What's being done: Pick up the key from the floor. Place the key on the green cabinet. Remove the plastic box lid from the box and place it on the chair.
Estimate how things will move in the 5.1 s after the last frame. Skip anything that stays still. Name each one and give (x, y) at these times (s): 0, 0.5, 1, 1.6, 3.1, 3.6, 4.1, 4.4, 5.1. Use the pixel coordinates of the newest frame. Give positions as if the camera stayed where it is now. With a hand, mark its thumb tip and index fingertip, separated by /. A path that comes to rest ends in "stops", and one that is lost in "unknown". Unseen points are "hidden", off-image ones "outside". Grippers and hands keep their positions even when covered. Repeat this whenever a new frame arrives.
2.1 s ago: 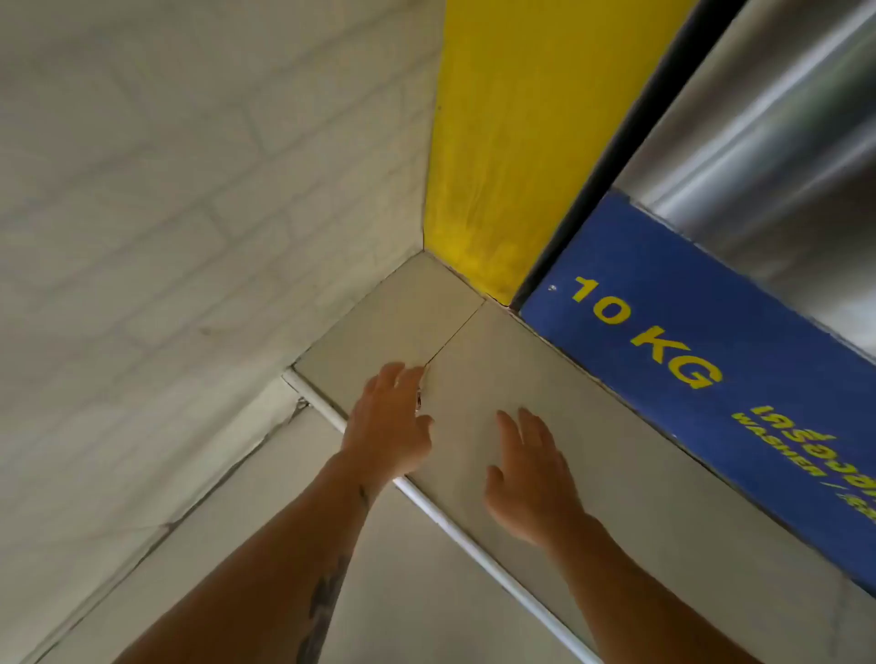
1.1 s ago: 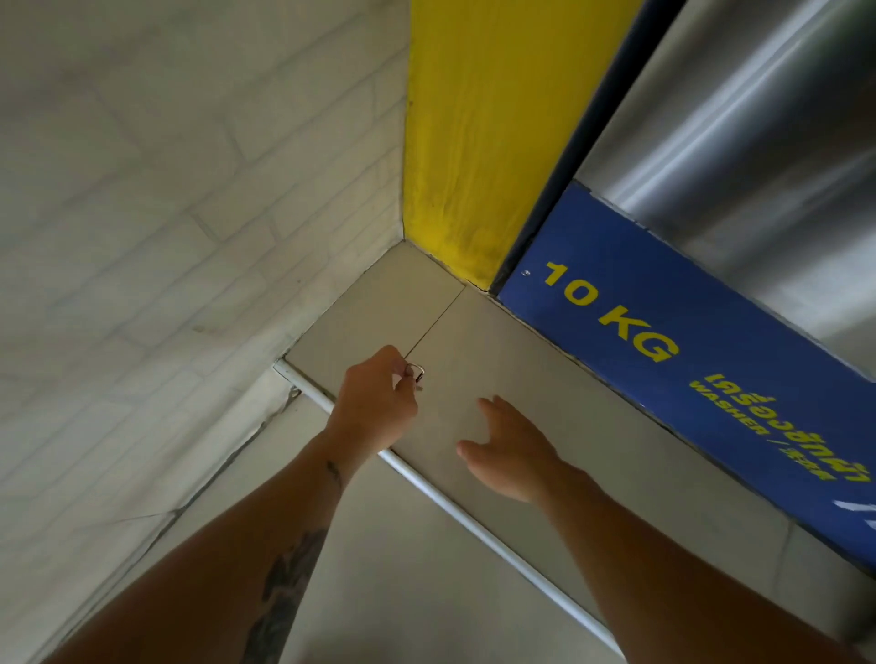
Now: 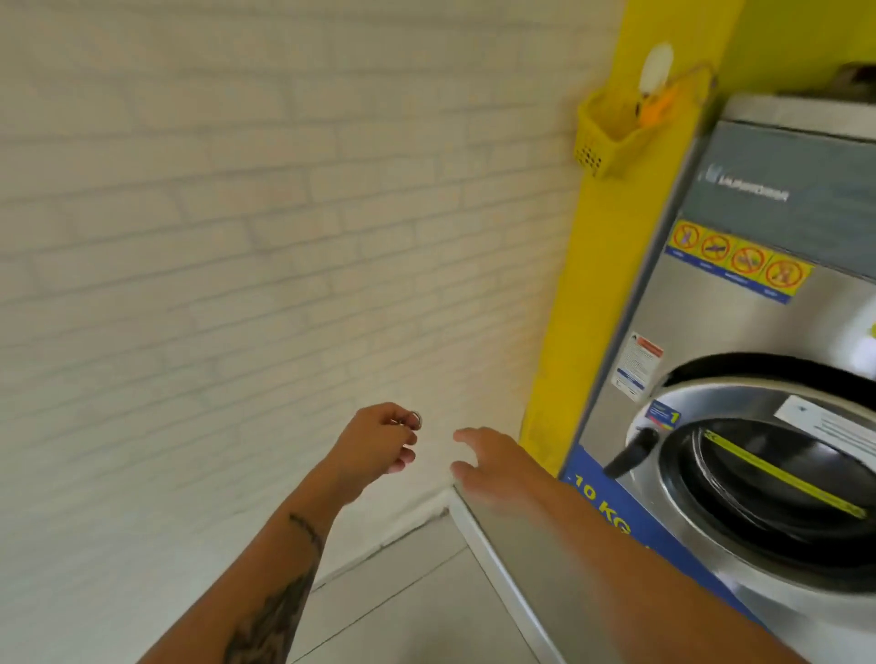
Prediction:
keys on a metal ring: (408, 422) outside hidden hidden hidden hidden hidden hidden hidden
left hand: (396, 443)/(413, 438) outside unknown
right hand: (448, 462)/(450, 429) outside unknown

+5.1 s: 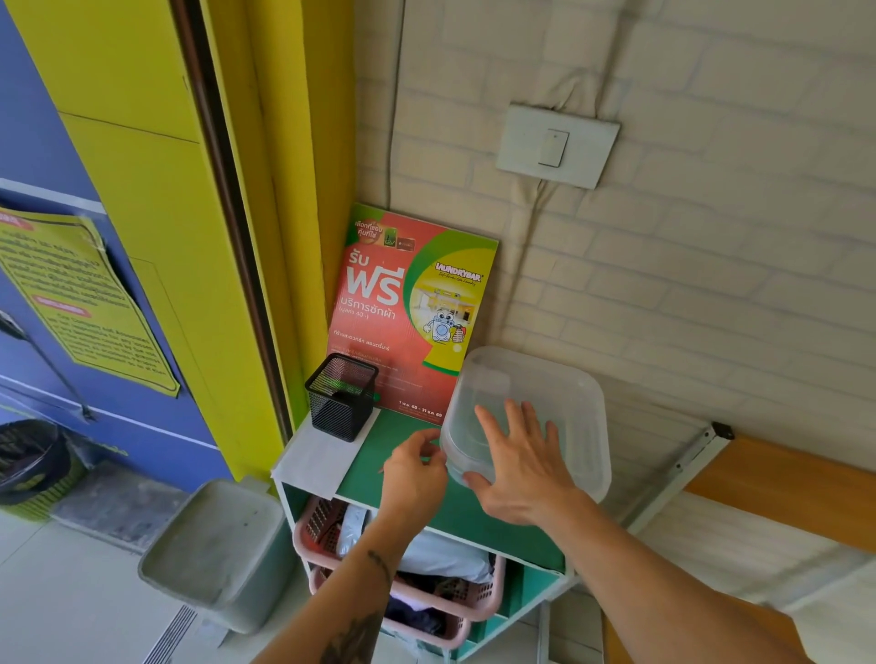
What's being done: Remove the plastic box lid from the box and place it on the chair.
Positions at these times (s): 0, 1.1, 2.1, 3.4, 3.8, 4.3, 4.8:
clear plastic box lid: (527, 418) (530, 415) (528, 417) (760, 530) (808, 639) outside outside
left hand: (435, 455)/(441, 434) (441, 456)/(447, 437) (485, 413)/(468, 381) (730, 537)/(706, 482) (785, 641)/(747, 584) outside/(668, 632) outside/(658, 650)
right hand: (466, 472)/(482, 400) (473, 446)/(485, 394) (565, 430)/(598, 403) (828, 579)/(840, 549) outside/(867, 657) outside outside

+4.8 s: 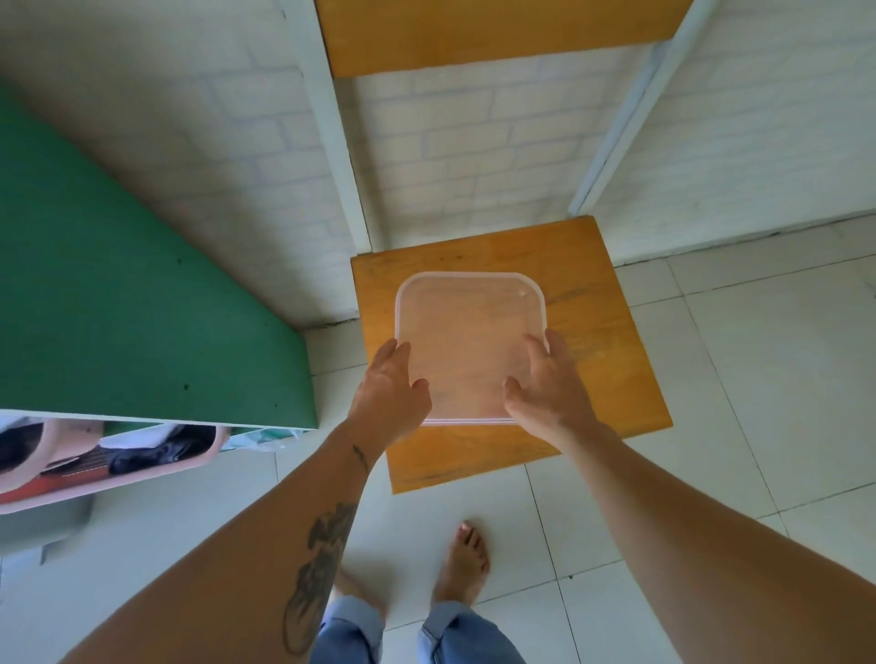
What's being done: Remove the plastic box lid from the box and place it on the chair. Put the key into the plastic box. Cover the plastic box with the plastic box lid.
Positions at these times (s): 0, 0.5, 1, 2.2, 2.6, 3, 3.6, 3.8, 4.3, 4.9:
left hand: (420, 375)/(411, 341) (175, 307)/(233, 254) unknown
right hand: (506, 380)/(521, 345) (374, 271)/(393, 179) unknown

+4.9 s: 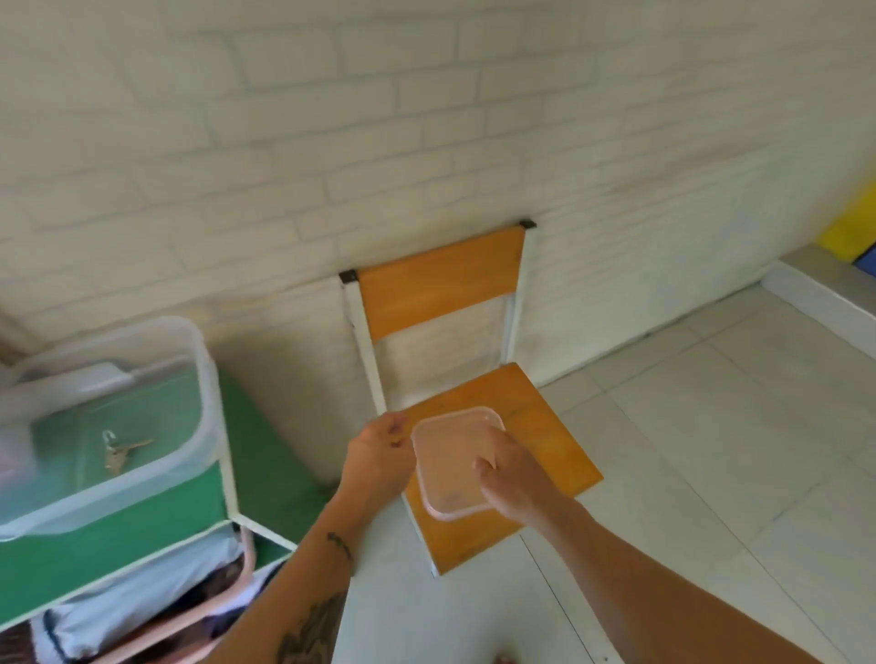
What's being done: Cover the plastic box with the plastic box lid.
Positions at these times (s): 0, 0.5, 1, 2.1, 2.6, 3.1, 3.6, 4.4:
clear plastic box lid: (461, 461) (461, 461) (465, 457) (320, 311) (80, 394) (63, 414) (71, 416) (89, 417)
left hand: (408, 436)/(414, 417) (444, 478)/(428, 455) (443, 488)/(431, 463) (246, 352)/(231, 290) outside outside outside (40, 420)/(32, 369)
right hand: (480, 457)/(483, 430) (492, 473)/(501, 453) (488, 473)/(501, 447) (381, 336)/(405, 282) (129, 407)/(172, 345) (111, 420)/(146, 365) (120, 423)/(154, 369) (101, 396)/(133, 334)

